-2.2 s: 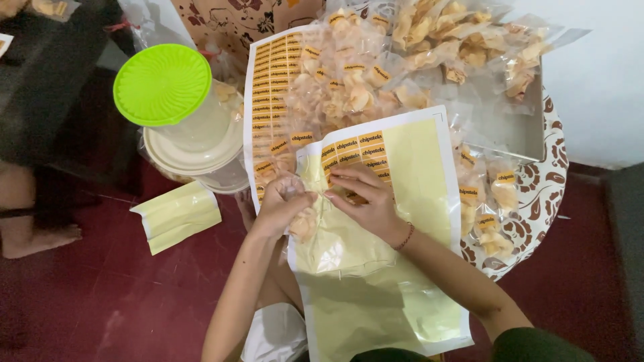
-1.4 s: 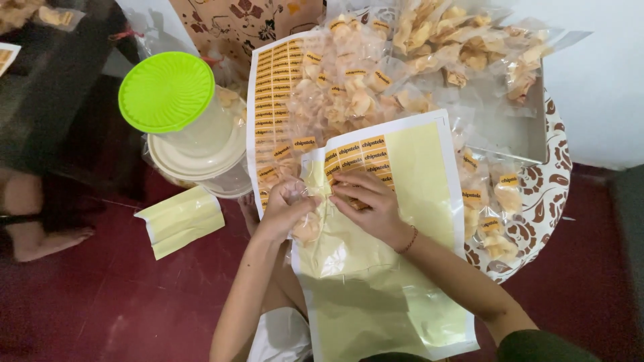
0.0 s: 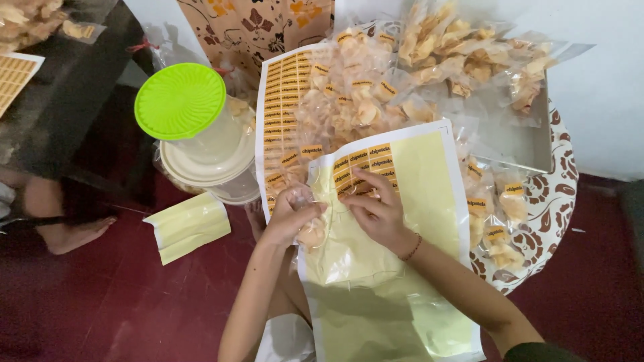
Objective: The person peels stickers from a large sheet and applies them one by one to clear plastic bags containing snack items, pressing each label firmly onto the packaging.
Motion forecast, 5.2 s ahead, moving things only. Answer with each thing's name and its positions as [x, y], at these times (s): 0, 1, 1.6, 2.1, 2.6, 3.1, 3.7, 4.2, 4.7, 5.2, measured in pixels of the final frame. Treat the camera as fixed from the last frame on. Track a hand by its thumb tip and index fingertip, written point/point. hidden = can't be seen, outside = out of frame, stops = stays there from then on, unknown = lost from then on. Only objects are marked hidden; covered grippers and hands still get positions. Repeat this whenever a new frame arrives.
right hand: [348, 195]/[343, 202] [356, 196]/[344, 204] [357, 198]/[350, 203] [341, 198]/[337, 191] [338, 204]/[339, 194] [339, 202]/[339, 195] [345, 198]/[345, 198] [345, 199]/[346, 201] [347, 198]/[347, 200] [363, 200]/[345, 204]

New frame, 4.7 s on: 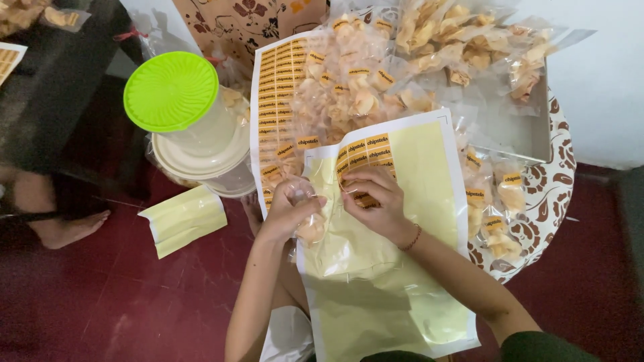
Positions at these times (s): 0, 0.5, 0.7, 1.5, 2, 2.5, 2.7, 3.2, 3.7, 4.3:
small clear bag of chips: [308, 219] [308, 219] [308, 219] [307, 220] [305, 220] [299, 221] [295, 222] [284, 226] [341, 231] [337, 229]
left hand: [322, 206]/[309, 209] [321, 204]/[305, 209] [320, 205]/[308, 211] [323, 202]/[310, 206] [319, 202]/[308, 205] [314, 200]/[301, 202] [307, 200]/[299, 204] [280, 205]/[280, 214] [344, 216]/[343, 222] [329, 210]/[328, 212]
right hand: [344, 190]/[344, 192] [361, 192]/[342, 196] [347, 189]/[339, 194] [341, 191]/[339, 185] [345, 188]/[346, 188] [353, 185]/[352, 187] [353, 185]/[353, 187] [358, 180]/[356, 183] [353, 192]/[354, 193] [355, 191]/[353, 174]

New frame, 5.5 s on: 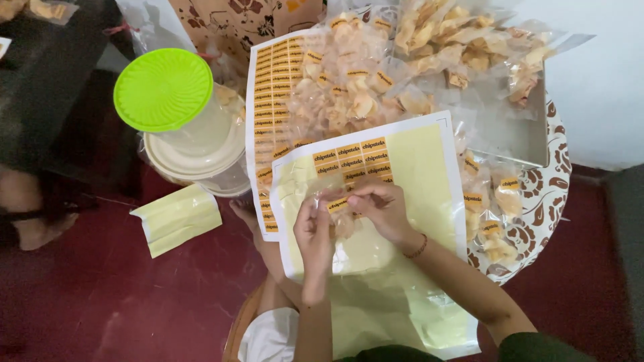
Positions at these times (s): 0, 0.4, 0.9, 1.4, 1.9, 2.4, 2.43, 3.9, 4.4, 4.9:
left hand: [323, 201]/[329, 188] [307, 199]/[331, 193] [310, 198]/[332, 190] [310, 198]/[332, 189] [312, 202]/[330, 198] [310, 199]/[331, 188] [310, 199]/[330, 189] [311, 195]/[331, 191] [311, 201]/[328, 190] [310, 204]/[328, 191]

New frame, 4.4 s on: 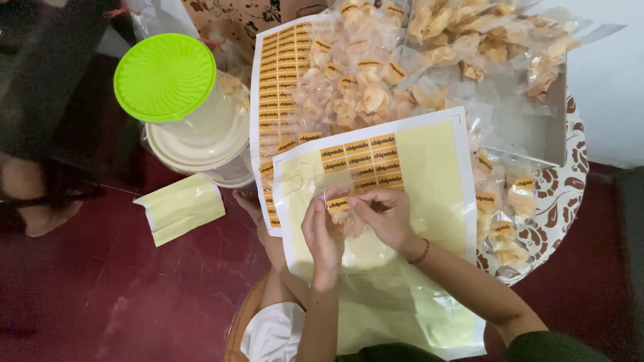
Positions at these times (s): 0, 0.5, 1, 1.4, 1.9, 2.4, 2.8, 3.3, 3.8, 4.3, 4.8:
left hand: [317, 199]/[335, 188] [315, 202]/[334, 188] [329, 196]/[337, 187] [330, 197]/[337, 187] [329, 197]/[337, 187] [328, 200]/[335, 191] [334, 204]/[332, 195] [328, 204]/[332, 201] [320, 206]/[334, 204] [342, 209]/[345, 224] [335, 213]/[346, 219]
right hand: [351, 199]/[348, 204] [350, 198]/[349, 202] [348, 196]/[346, 200] [346, 203]/[350, 197] [346, 202]/[350, 195] [354, 200]/[361, 184] [349, 203]/[352, 204] [354, 199]/[353, 209] [363, 197]/[364, 218] [366, 193]/[361, 206] [363, 194]/[361, 208]

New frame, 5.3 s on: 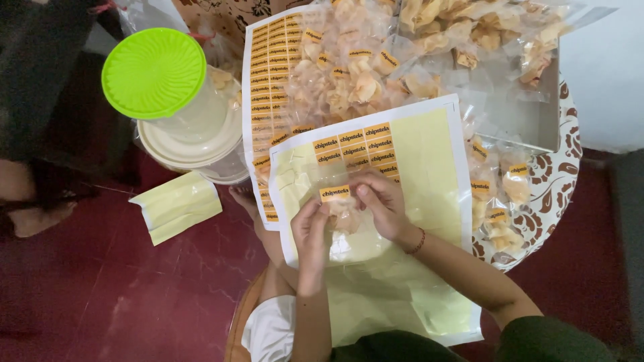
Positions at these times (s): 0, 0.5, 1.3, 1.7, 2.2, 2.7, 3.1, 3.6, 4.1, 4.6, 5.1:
small clear bag of chips: [341, 206] [317, 203] [378, 121] [391, 108] [398, 70] stops
orange chipstela sticker: [335, 192] [308, 185] [378, 100] [395, 92] [400, 54] stops
left hand: [323, 207]/[334, 202] [296, 213]/[296, 208] [368, 209]/[365, 180] [366, 205]/[369, 180] [366, 204]/[371, 181] [371, 202]/[380, 177] [439, 156]/[438, 122] [516, 105]/[513, 74] [486, 100]/[494, 73] [476, 108]/[493, 74] [498, 100]/[512, 51]
right hand: [361, 186]/[347, 187] [331, 233]/[328, 211] [371, 156]/[394, 127] [397, 136]/[409, 127] [398, 136]/[411, 107] [391, 142]/[387, 124] [434, 127]/[431, 104] [504, 87]/[519, 59] [482, 82]/[490, 77] [477, 88]/[501, 62] [541, 57]/[540, 46]

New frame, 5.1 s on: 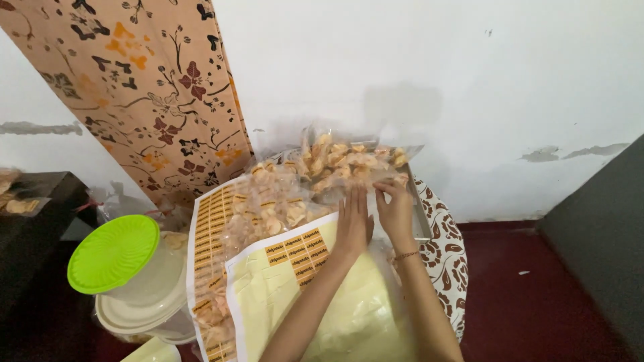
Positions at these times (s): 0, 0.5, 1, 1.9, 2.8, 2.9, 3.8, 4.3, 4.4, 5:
large yellow backing sheet with a few stickers: [318, 311] [318, 311] [318, 311] [315, 344] [309, 348] stops
small clear bag of chips: [358, 178] [339, 191] [263, 278] [217, 340] [215, 330] [216, 331] outside outside outside [227, 280]
clear chip bag with orange label: hidden hidden hidden hidden hidden hidden outside outside outside [255, 278]
left hand: [372, 218]/[363, 188] [370, 208]/[328, 179] [271, 292]/[254, 273] [239, 320]/[222, 326] [248, 320]/[208, 316] [252, 321]/[215, 304] outside outside outside [251, 270]/[238, 266]
right hand: [377, 190]/[373, 184] [363, 198]/[360, 195] [293, 250]/[284, 242] [255, 303]/[254, 288] [252, 314]/[247, 295] [254, 313]/[247, 295] [259, 302]/[252, 295] [258, 301]/[253, 296] [259, 301]/[253, 295] [273, 294]/[269, 268]

